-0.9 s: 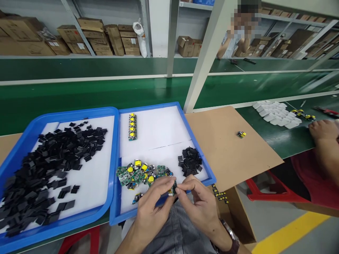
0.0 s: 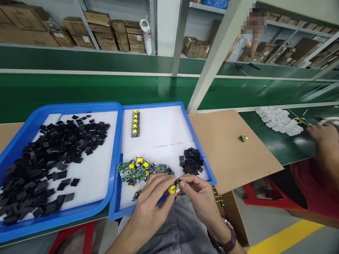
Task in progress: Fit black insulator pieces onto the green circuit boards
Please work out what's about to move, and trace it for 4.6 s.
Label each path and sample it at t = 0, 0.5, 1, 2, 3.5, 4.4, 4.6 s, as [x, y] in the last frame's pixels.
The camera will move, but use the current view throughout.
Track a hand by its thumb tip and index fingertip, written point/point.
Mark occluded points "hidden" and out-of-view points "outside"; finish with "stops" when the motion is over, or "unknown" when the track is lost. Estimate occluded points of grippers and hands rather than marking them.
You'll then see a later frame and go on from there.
green circuit board with yellow transformer: [174, 188] [172, 188] [171, 188] [174, 192] [179, 195] [178, 198] [178, 199]
black insulator piece: [178, 184] [176, 183] [175, 183] [181, 189] [184, 189] [182, 190] [182, 192]
left hand: [171, 192]/[178, 179] [172, 193]/[174, 180] [171, 193]/[172, 179] [177, 197]/[176, 182] [180, 200]/[181, 183] [180, 202]/[182, 187] [180, 203]/[183, 189]
right hand: [180, 184]/[179, 183] [180, 187]/[176, 182] [177, 194]/[176, 184] [184, 188]/[185, 186] [185, 190]/[188, 191] [183, 192]/[187, 192] [184, 193]/[187, 193]

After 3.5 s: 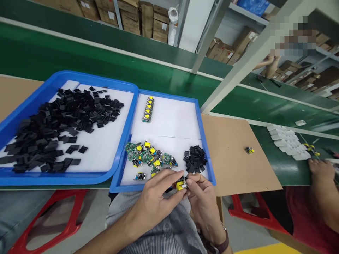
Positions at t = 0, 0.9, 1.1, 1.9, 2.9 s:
green circuit board with yellow transformer: [181, 184] [180, 185] [180, 186] [177, 190] [176, 185]
black insulator piece: [186, 179] [184, 180] [183, 181] [181, 188] [180, 182]
left hand: [180, 188]/[186, 173] [180, 191]/[186, 177] [181, 191]/[186, 179] [176, 191]/[187, 181] [175, 188]/[180, 175]
right hand: [188, 180]/[189, 182] [185, 182]/[188, 184] [186, 183]/[188, 184] [183, 188]/[184, 189] [180, 193]/[179, 183]

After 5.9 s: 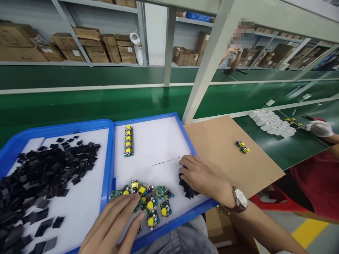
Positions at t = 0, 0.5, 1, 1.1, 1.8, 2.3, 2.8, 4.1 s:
green circuit board with yellow transformer: [162, 192] [168, 197] [177, 203] [178, 206] [172, 221] [173, 225] [175, 228] [173, 235]
black insulator piece: hidden [184, 186] [190, 208] [188, 207] [178, 220] stops
left hand: [128, 229]/[148, 214] [174, 198]/[176, 184] [174, 214]/[176, 200] [176, 220]/[177, 201] [174, 233]/[174, 207] [176, 232]/[177, 208] [176, 232]/[178, 213] [176, 231]/[176, 218]
right hand: [183, 173]/[183, 177] [194, 191]/[185, 190] [194, 208]/[193, 208] [192, 209]/[190, 209] [183, 222]/[178, 224] [182, 221]/[178, 223] [181, 222]/[180, 225] [185, 232]/[180, 225]

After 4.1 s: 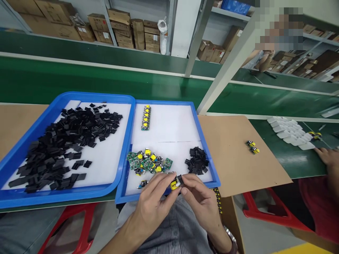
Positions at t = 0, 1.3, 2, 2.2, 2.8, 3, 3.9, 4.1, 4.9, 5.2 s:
green circuit board with yellow transformer: [176, 183] [251, 143] [251, 147] stops
black insulator piece: hidden hidden [193, 150] [187, 164] [182, 172] [179, 173] [184, 173] [182, 174] [180, 177] [183, 180]
left hand: [176, 188]/[179, 176] [154, 174]/[167, 170] [177, 165]/[180, 152] [184, 167]/[189, 166] [181, 175]/[183, 183] [179, 177]/[181, 184] [179, 178]/[183, 171] [178, 175]/[182, 170] [176, 178]/[178, 172] [176, 179]/[178, 171]
right hand: [184, 191]/[181, 183] [238, 141]/[242, 135] [196, 154]/[193, 154] [191, 168]/[189, 169] [186, 173]/[184, 174] [183, 174]/[181, 176] [187, 175]/[185, 175] [185, 176]/[182, 176] [182, 178]/[180, 180] [187, 180]/[183, 180]

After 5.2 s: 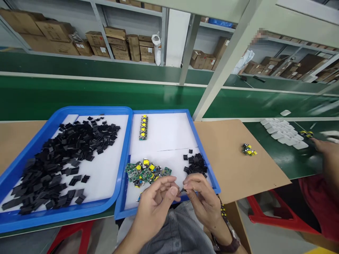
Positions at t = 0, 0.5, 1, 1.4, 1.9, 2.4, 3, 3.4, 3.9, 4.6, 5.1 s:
black insulator piece: [183, 190] [176, 183] [176, 189] [174, 190] [174, 193] [175, 196] [176, 199] [176, 203] [176, 204] [175, 201] [174, 198]
left hand: [176, 189]/[177, 181] [174, 185]/[176, 180] [172, 196]/[177, 191] [170, 192]/[172, 194] [168, 196]/[171, 197] [172, 200]/[175, 201] [170, 202]/[175, 198] [171, 205]/[176, 202] [166, 211]/[177, 208] [170, 207]/[176, 204] [171, 208]/[177, 203]
right hand: [187, 190]/[182, 190] [181, 188]/[173, 183] [180, 188]/[175, 184] [178, 193]/[175, 193] [180, 199]/[176, 197] [179, 200]/[178, 204] [180, 202]/[176, 200] [179, 204]/[176, 207] [179, 209]/[175, 207] [179, 203]/[176, 204] [180, 205]/[174, 201]

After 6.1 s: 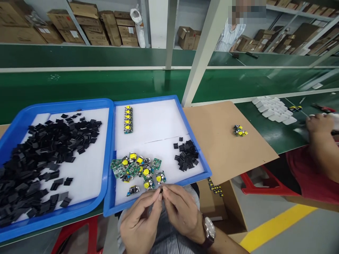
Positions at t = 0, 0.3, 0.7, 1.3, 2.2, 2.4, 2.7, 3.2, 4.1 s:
black insulator piece: [162, 189] [166, 188] [193, 184] [204, 171] [197, 174] [188, 175] [173, 176] [166, 182] [166, 184]
green circuit board with yellow transformer: [156, 164] [156, 164] [156, 164] [156, 164] [156, 164] [160, 165] [164, 177] [160, 181] [161, 187]
left hand: [159, 199]/[161, 194] [163, 195]/[165, 191] [173, 187]/[178, 181] [171, 155]/[172, 156] [158, 166]/[163, 156] [157, 171]/[165, 155] [160, 186]/[163, 166] [157, 191]/[159, 178] [162, 193]/[163, 180]
right hand: [168, 197]/[160, 190] [173, 198]/[165, 191] [197, 185]/[197, 183] [208, 175]/[207, 169] [201, 176]/[199, 171] [193, 178]/[191, 175] [178, 179]/[176, 175] [171, 184]/[167, 182] [170, 188]/[168, 189]

